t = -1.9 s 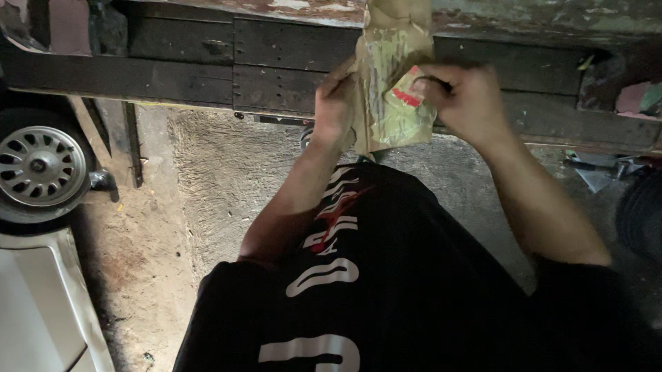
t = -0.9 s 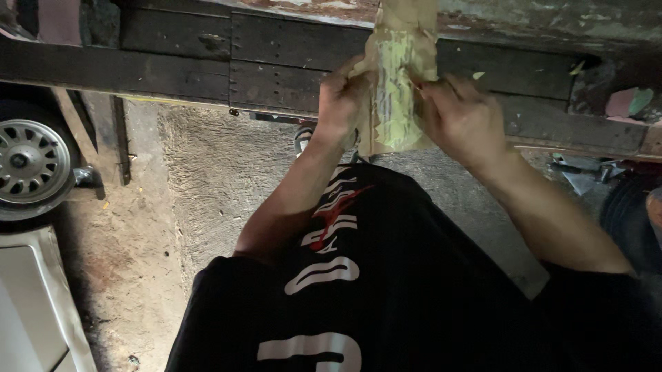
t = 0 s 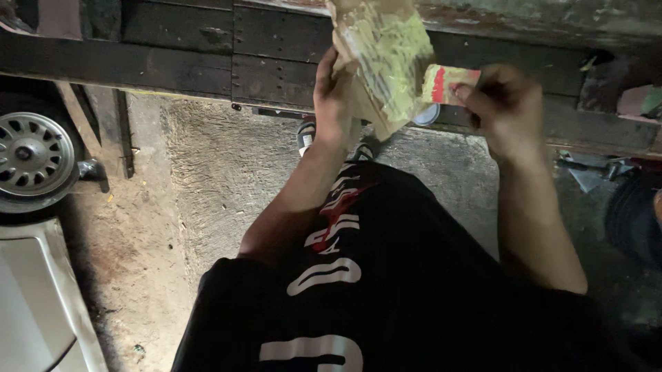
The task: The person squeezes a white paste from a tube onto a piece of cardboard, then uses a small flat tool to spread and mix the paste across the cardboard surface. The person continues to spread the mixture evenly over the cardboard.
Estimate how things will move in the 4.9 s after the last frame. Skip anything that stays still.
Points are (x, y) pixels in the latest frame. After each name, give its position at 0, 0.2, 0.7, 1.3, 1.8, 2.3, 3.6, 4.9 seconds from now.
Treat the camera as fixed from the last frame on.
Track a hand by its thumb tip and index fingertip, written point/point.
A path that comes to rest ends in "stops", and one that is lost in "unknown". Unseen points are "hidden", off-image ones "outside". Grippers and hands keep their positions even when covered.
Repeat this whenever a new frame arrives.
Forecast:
paste-smeared cardboard piece: (381, 54) (371, 46) (371, 42) (368, 41) (364, 31) (374, 21) (375, 12) (438, 59)
small red and white spreader card: (449, 85) (446, 89) (450, 76) (451, 63) (448, 77) (450, 76) (450, 85) (525, 52)
left hand: (353, 67)/(345, 43) (345, 68)/(338, 49) (350, 70)/(349, 50) (347, 74)/(348, 54) (347, 69)/(342, 44) (357, 71)/(350, 45) (354, 63)/(343, 44) (392, 69)/(399, 40)
right hand: (461, 88)/(470, 89) (461, 95)/(465, 92) (465, 83)/(473, 81) (466, 65)/(471, 60) (456, 80)/(464, 78) (458, 81)/(470, 84) (462, 92)/(472, 91) (546, 49)/(544, 49)

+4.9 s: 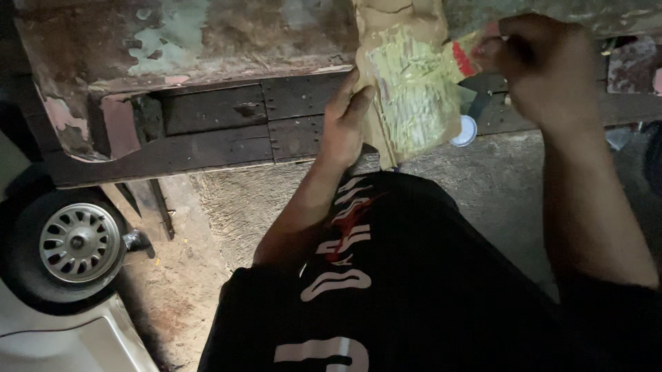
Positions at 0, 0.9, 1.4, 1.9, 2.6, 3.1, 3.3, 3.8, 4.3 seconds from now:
paste-smeared cardboard piece: (408, 74) (451, 93) (464, 117) (472, 115) (499, 115) (486, 100) (494, 98) (530, 100) (561, 93)
small red and white spreader card: (472, 53) (485, 90) (514, 98) (497, 120) (562, 88) (517, 99) (545, 84) (602, 76) (611, 71)
left hand: (369, 92)/(370, 67) (415, 95)/(410, 76) (432, 109)/(434, 89) (443, 112)/(442, 93) (467, 113)/(465, 95) (460, 101)/(457, 83) (457, 102)/(452, 86) (493, 101)/(491, 85) (535, 80)/(539, 65)
right hand: (488, 46)/(488, 46) (504, 83)/(505, 84) (533, 102)/(534, 93) (517, 127)/(504, 128) (585, 85)/(579, 86) (519, 110)/(521, 104) (565, 89)/(559, 85) (629, 69)/(631, 63) (631, 62)/(633, 61)

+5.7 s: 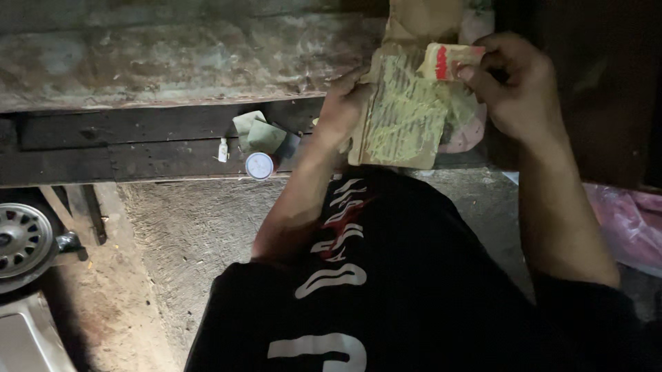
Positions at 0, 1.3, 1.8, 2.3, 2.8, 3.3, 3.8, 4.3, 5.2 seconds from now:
paste-smeared cardboard piece: (408, 87) (407, 70) (414, 76) (410, 75) (418, 73) (402, 65) (399, 62) (385, 73) (390, 72)
small red and white spreader card: (451, 62) (440, 84) (446, 97) (441, 103) (440, 114) (439, 127) (507, 74) (442, 72) (464, 71)
left hand: (373, 87)/(379, 69) (373, 85)/(392, 81) (375, 81)/(397, 80) (366, 86)/(391, 82) (381, 85)/(405, 86) (365, 71)/(367, 51) (363, 74)/(371, 56) (365, 77)/(389, 77) (352, 74)/(359, 49)
right hand: (464, 71)/(474, 57) (464, 90)/(462, 95) (441, 107)/(462, 108) (451, 108)/(457, 118) (442, 123)/(453, 136) (446, 139)/(455, 145) (535, 99)/(543, 94) (457, 83)/(454, 78) (479, 82)/(480, 80)

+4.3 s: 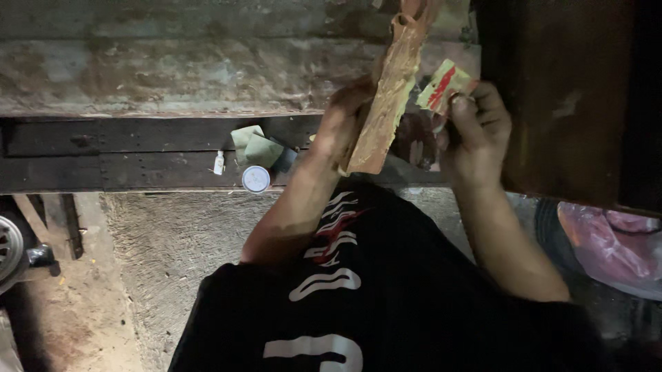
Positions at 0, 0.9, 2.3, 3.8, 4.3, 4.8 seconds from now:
paste-smeared cardboard piece: (391, 87) (393, 87) (427, 95) (415, 80) (404, 71) (410, 84)
small red and white spreader card: (446, 88) (465, 89) (498, 39) (462, 92) (436, 106) (460, 55)
left hand: (372, 89)/(394, 91) (357, 86)/(364, 63) (394, 103)/(411, 92) (375, 81)/(383, 59) (366, 74)/(373, 54) (372, 85)/(375, 64)
right hand: (460, 99)/(457, 94) (479, 99)/(480, 97) (515, 35)/(518, 26) (470, 88)/(471, 74) (448, 93)/(445, 89) (479, 46)/(478, 39)

